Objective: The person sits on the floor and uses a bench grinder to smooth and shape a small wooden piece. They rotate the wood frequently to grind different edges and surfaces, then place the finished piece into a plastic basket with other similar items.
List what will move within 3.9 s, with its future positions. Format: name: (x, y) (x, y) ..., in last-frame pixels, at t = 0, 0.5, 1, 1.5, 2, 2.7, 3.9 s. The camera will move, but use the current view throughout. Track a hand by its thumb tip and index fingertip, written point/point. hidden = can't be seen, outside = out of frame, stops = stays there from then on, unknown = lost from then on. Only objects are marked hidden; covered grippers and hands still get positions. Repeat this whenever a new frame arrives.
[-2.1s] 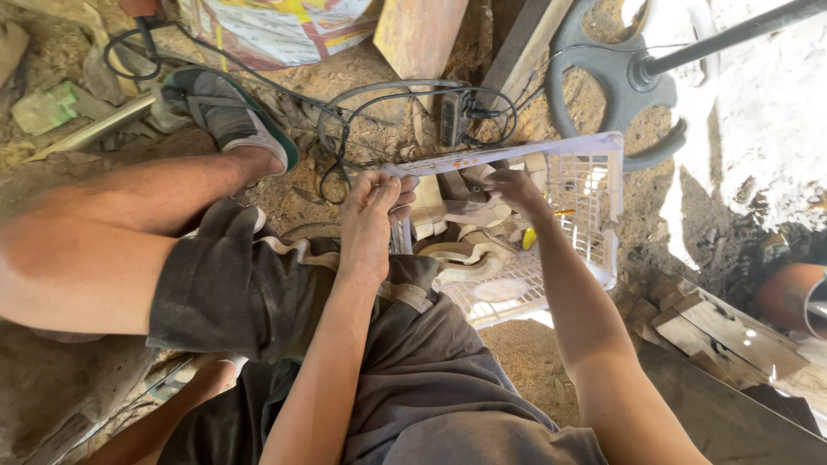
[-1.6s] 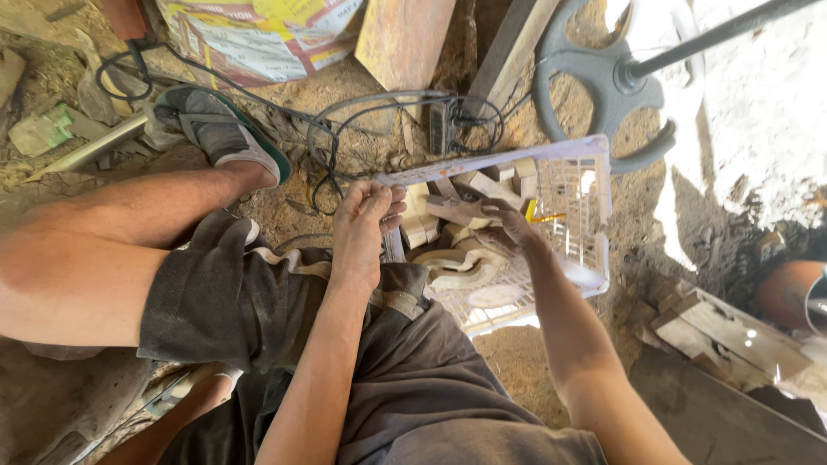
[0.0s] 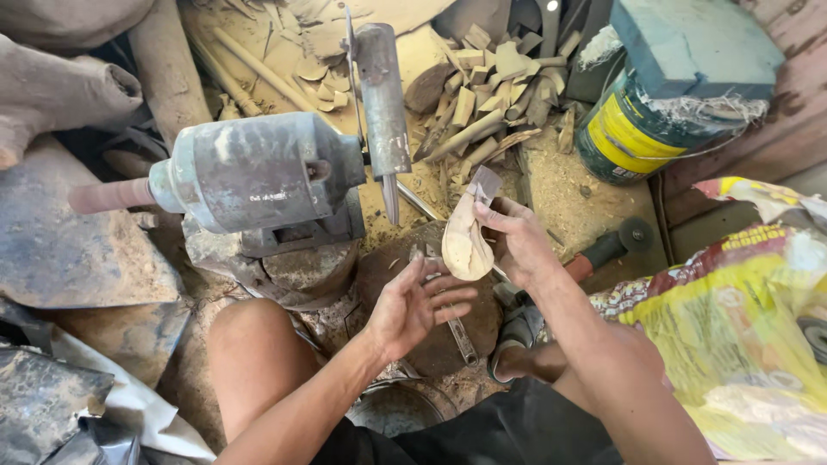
curved wooden piece: (469, 229) (449, 220) (429, 211) (416, 207) (422, 206) (419, 219) (422, 212)
left hand: (417, 251)/(455, 262) (436, 247)/(442, 236) (441, 240)/(457, 243) (438, 223)/(453, 233) (435, 214)/(448, 223) (441, 235)/(459, 245) (438, 223)/(453, 234)
right hand: (481, 208)/(471, 200) (457, 195)/(439, 206) (442, 189)/(427, 186) (406, 178)/(394, 163) (414, 168)/(405, 149) (410, 189)/(400, 173) (413, 176)/(402, 160)

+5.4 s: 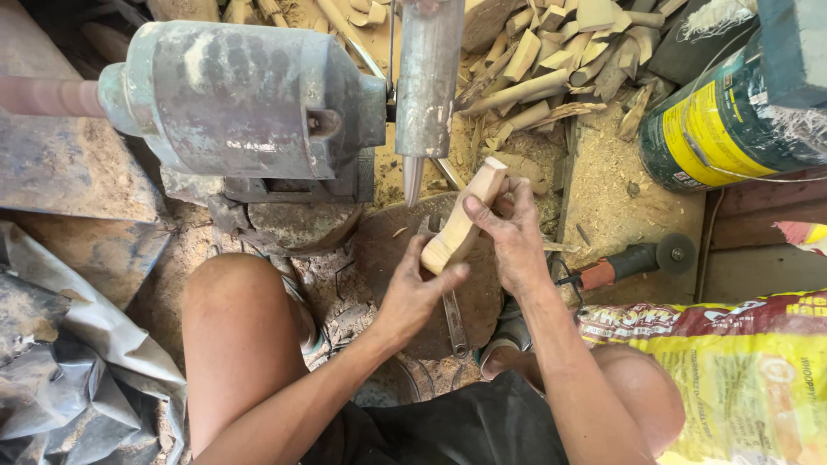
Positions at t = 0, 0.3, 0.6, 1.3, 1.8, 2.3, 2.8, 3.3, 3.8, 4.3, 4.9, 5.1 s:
curved wooden piece: (465, 217) (460, 218) (451, 209) (439, 207) (437, 208) (435, 210) (451, 203) (444, 194) (433, 203) stops
left hand: (465, 268)/(444, 236) (437, 254)/(430, 237) (406, 250)/(425, 226) (414, 234)/(420, 224) (407, 226)/(421, 223) (408, 227)/(422, 224) (430, 251)/(414, 231) (423, 233)/(404, 219) (416, 225)/(424, 219) stops
right hand: (474, 202)/(490, 188) (478, 192)/(467, 174) (475, 177)/(462, 160) (456, 190)/(457, 156) (460, 171)/(455, 152) (458, 170)/(452, 150) (463, 203)/(467, 173) (452, 196)/(459, 153) (443, 188)/(452, 147) (442, 184)/(447, 148) stops

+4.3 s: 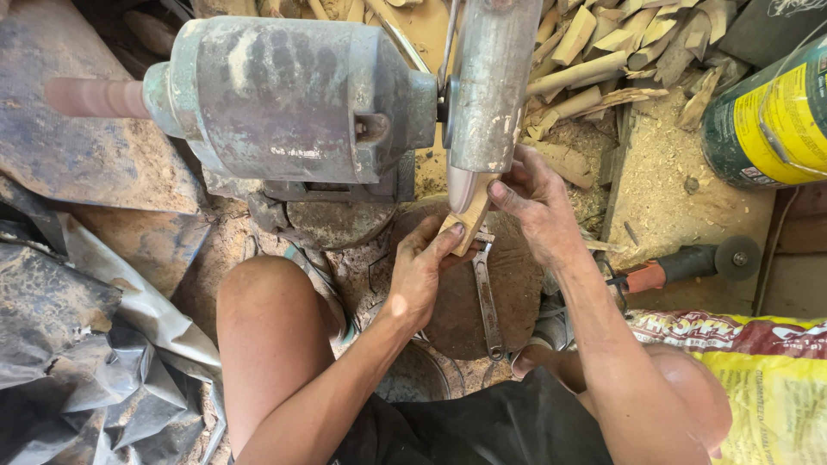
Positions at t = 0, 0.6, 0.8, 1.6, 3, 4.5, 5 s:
left hand: (458, 228)/(464, 221) (454, 224)/(460, 221) (456, 226)/(464, 222) (452, 239)/(458, 241) (467, 222)/(470, 211) (458, 255)/(464, 248) (461, 229)/(463, 223)
right hand: (490, 187)/(495, 144) (482, 188)/(483, 148) (485, 187)/(489, 146) (483, 200)/(485, 158) (488, 186)/(488, 146) (479, 225)/(477, 176) (481, 192)/(478, 156)

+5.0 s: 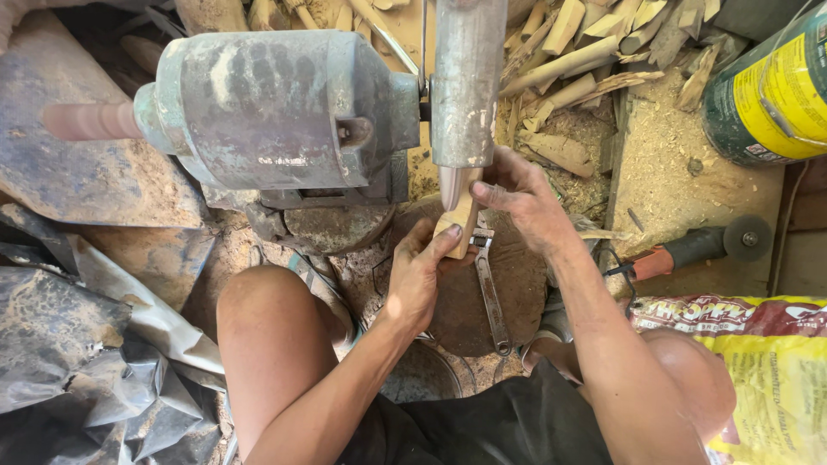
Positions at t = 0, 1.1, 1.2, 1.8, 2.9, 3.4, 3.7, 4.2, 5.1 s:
curved wooden piece: (463, 209) (482, 206) (478, 203) (469, 208) (467, 214) (459, 228) (457, 233) (471, 212) (463, 224)
left hand: (453, 229)/(457, 223) (460, 247)/(454, 225) (456, 239)/(454, 218) (442, 221)/(458, 211) (438, 224)/(458, 219) (429, 239)/(448, 233) (427, 252)/(444, 250) (449, 227)/(456, 217) (441, 233)/(452, 227)
right hand: (471, 190)/(467, 155) (497, 192)/(496, 159) (492, 185)/(493, 151) (491, 172)/(481, 146) (488, 182)/(480, 153) (480, 203)/(475, 171) (474, 222)/(470, 189) (495, 183)/(486, 150) (483, 191)/(472, 174)

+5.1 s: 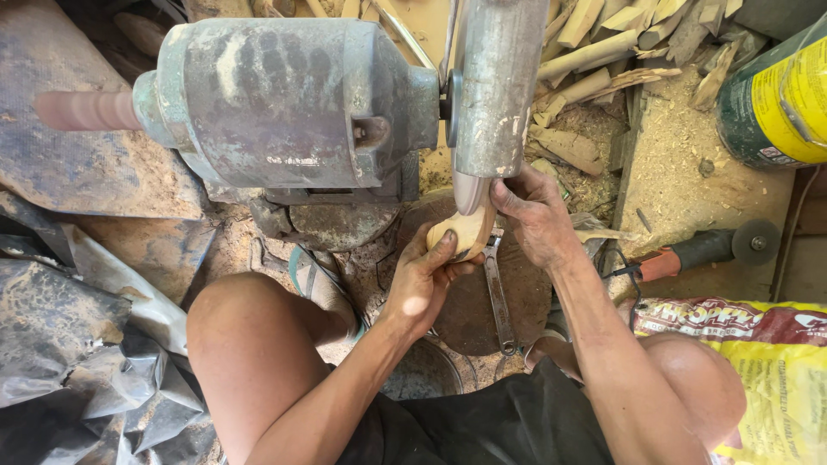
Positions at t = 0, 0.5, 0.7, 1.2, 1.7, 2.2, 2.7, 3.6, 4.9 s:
curved wooden piece: (472, 222) (467, 233) (465, 237) (465, 245) (493, 242) (490, 259) (513, 262) (486, 233) (482, 221)
left hand: (449, 232)/(460, 225) (443, 248)/(455, 242) (439, 255)/(453, 247) (437, 271)/(450, 261) (454, 277)/(468, 255) (437, 248)/(461, 259) (508, 313)/(473, 244) (430, 251)/(445, 213) (464, 252)/(472, 212)
right hand: (495, 189)/(483, 170) (490, 213)/(478, 177) (487, 219)/(478, 182) (482, 235)/(470, 201) (515, 217)/(525, 172) (539, 259)/(529, 257) (509, 310)/(522, 224) (519, 259)/(515, 200) (504, 234)/(496, 185)

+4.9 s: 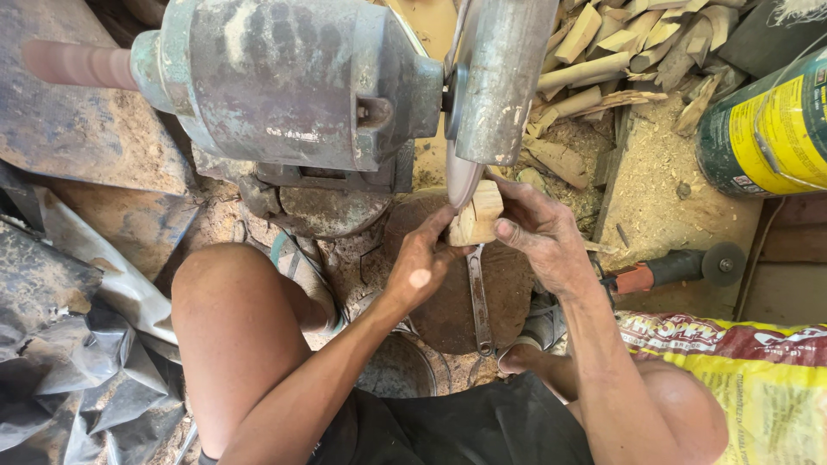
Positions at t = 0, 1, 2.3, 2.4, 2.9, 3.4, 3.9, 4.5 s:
curved wooden piece: (476, 216) (479, 218) (481, 232) (481, 232) (488, 230) (485, 232) (483, 230) (483, 223)
left hand: (455, 246)/(466, 208) (494, 263)/(489, 238) (500, 284)/(497, 265) (500, 284)/(495, 263) (504, 274)/(503, 269) (500, 276)/(499, 264) (502, 281)/(498, 268) (499, 269)/(494, 243)
right hand: (497, 227)/(492, 181) (495, 197)/(488, 172) (495, 245)/(492, 166) (494, 241)/(489, 164) (499, 218)/(486, 169) (495, 223)/(487, 161) (490, 210)/(486, 157) (493, 185)/(493, 146)

